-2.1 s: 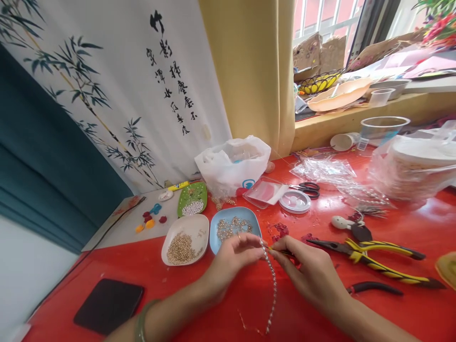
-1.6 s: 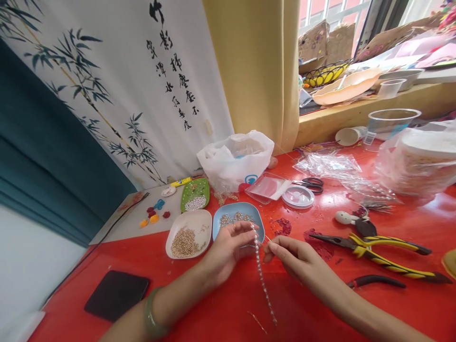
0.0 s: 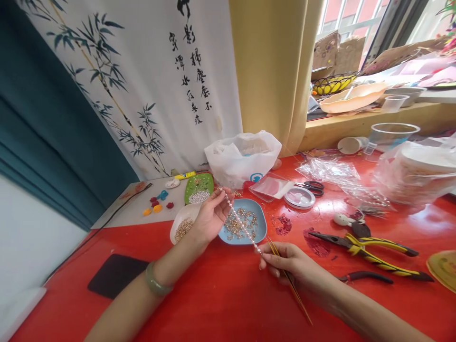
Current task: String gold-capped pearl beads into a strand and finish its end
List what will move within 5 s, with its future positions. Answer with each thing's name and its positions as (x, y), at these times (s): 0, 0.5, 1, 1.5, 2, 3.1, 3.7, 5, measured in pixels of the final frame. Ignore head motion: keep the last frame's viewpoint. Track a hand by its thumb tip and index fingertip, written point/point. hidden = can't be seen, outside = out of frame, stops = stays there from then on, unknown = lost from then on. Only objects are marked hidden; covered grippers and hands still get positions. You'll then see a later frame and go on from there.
pearl bead strand: (242, 224) (241, 225) (239, 224) (242, 240) (258, 261) (252, 256) (251, 256) (255, 258)
yellow tweezers: (289, 278) (287, 284) (287, 285) (290, 236) (300, 236) (287, 256) (287, 247) (287, 244)
left hand: (224, 194)/(223, 189) (223, 192)/(222, 187) (221, 190)/(220, 186) (252, 215)/(252, 208) (272, 240)/(267, 233) (269, 237)/(267, 234) (264, 230)/(262, 229) (270, 235)/(264, 233)
right hand: (260, 254)/(260, 258) (257, 262)/(258, 262) (259, 263)/(258, 265) (273, 235)/(268, 237) (281, 234)/(278, 238) (276, 237)/(272, 220) (278, 234)/(272, 217) (270, 242)/(274, 254)

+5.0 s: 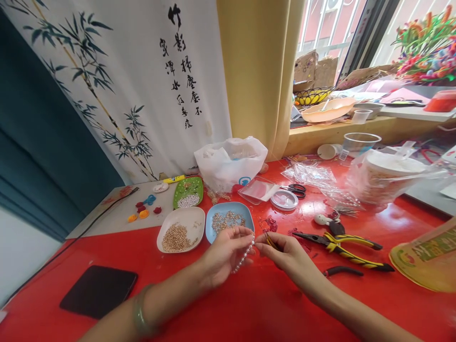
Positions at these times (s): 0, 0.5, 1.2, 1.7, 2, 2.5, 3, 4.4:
pearl bead strand: (242, 258) (244, 257) (244, 261) (244, 261) (242, 259) (252, 251) (247, 255) (251, 260)
yellow tweezers: (271, 243) (279, 242) (276, 239) (282, 256) (285, 253) (282, 260) stops
left hand: (256, 236)/(251, 234) (257, 240)/(255, 237) (260, 243)/(261, 243) (260, 248)/(264, 245) (258, 244)/(262, 242) (264, 249)/(260, 250) (261, 240)/(259, 241) (263, 249)/(267, 237)
right hand: (256, 242)/(260, 254) (261, 236)/(257, 236) (259, 234)/(263, 245) (261, 231)/(265, 244) (264, 230)/(265, 239) (262, 232)/(265, 244) (267, 227)/(265, 234) (261, 235)/(264, 247)

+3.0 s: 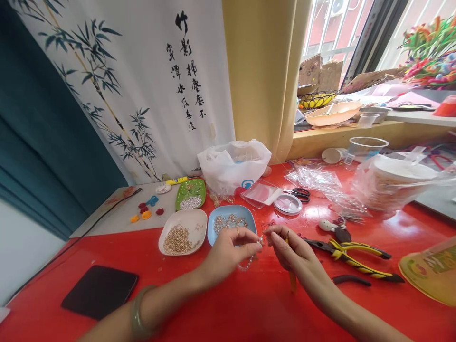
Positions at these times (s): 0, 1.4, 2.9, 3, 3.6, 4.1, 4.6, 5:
pearl bead strand: (249, 260) (253, 266) (239, 252) stops
yellow tweezers: (290, 262) (288, 264) (278, 243) (279, 243) (281, 248) (283, 260) (284, 269) (283, 261)
left hand: (264, 245)/(262, 247) (266, 255)/(270, 243) (256, 239)/(256, 230) (256, 239)/(256, 230) (256, 240)/(257, 228) (257, 246)/(258, 230) (255, 248)/(260, 232) (254, 245)/(257, 229)
right hand: (270, 233)/(268, 239) (264, 240)/(267, 253) (273, 239)/(262, 234) (271, 240)/(263, 236) (265, 245)/(269, 250) (263, 248)/(267, 253) (261, 252)/(266, 263) (264, 243)/(269, 265)

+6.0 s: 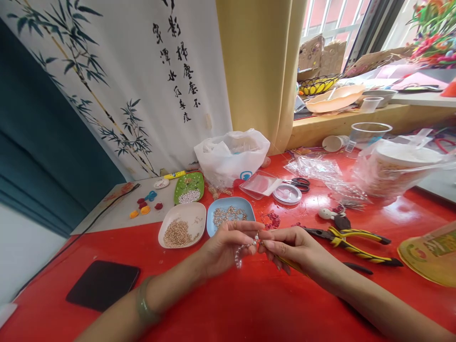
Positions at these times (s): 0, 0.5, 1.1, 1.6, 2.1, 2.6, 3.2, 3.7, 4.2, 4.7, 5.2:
pearl bead strand: (241, 249) (241, 249) (245, 250) (251, 249) (249, 256) (249, 259) (248, 266) (251, 267) (245, 248) (248, 252) (243, 247)
yellow tweezers: (285, 259) (285, 259) (283, 254) (283, 244) (284, 245) (285, 249) (284, 251) (286, 255) (285, 234) (287, 232) (296, 245)
left hand: (253, 245)/(262, 228) (252, 245)/(263, 228) (256, 247)/(265, 226) (259, 233)/(260, 236) (262, 244)/(261, 242) (262, 250)/(262, 249) (261, 254)/(258, 250) (260, 257)/(258, 251) (257, 233)/(256, 231) (262, 244)/(260, 239) (259, 236)/(257, 237)
right hand: (263, 243)/(268, 261) (264, 244)/(267, 260) (263, 244)/(265, 258) (263, 240)/(269, 253) (263, 246)/(266, 257) (263, 252)/(267, 263) (261, 256)/(266, 266) (263, 263)/(270, 275) (267, 229)/(263, 239) (265, 235)/(275, 243) (281, 213)/(269, 220)

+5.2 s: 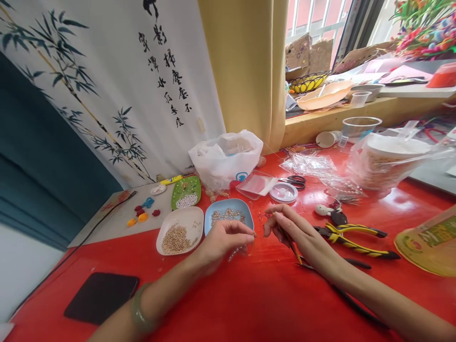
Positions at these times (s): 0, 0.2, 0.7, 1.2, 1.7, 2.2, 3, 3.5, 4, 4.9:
pearl bead strand: (239, 250) (235, 249) (236, 249) (238, 250) (238, 251) (241, 255) (244, 263) (243, 252) (244, 253) (245, 256)
yellow tweezers: (291, 244) (277, 234) (275, 235) (274, 236) (273, 237) (274, 239) (279, 263) (273, 237) stops
right hand: (274, 213)/(264, 220) (262, 230)/(262, 242) (259, 237)/(262, 241) (257, 237)/(262, 244) (257, 238)/(260, 242) (257, 240)/(261, 246) (256, 244)/(263, 254) (257, 234)/(261, 241) (256, 242)/(260, 249) (255, 239)/(259, 247)

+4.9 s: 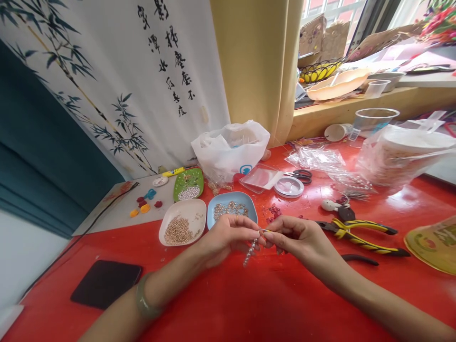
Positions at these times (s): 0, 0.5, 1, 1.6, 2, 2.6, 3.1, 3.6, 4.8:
pearl bead strand: (252, 250) (250, 251) (249, 252) (249, 252) (249, 253) (249, 254) (249, 254) (249, 254) (243, 263)
yellow tweezers: (284, 235) (282, 234) (281, 232) (280, 234) (281, 234) (282, 241) (281, 241) (283, 245) (281, 247)
left hand: (261, 235)/(258, 233) (259, 236)/(259, 234) (258, 232)/(258, 231) (258, 234)/(259, 232) (259, 235)/(259, 233) (261, 241)/(259, 238) (261, 239)/(258, 236) (259, 236)/(255, 235) (251, 249)/(251, 241)

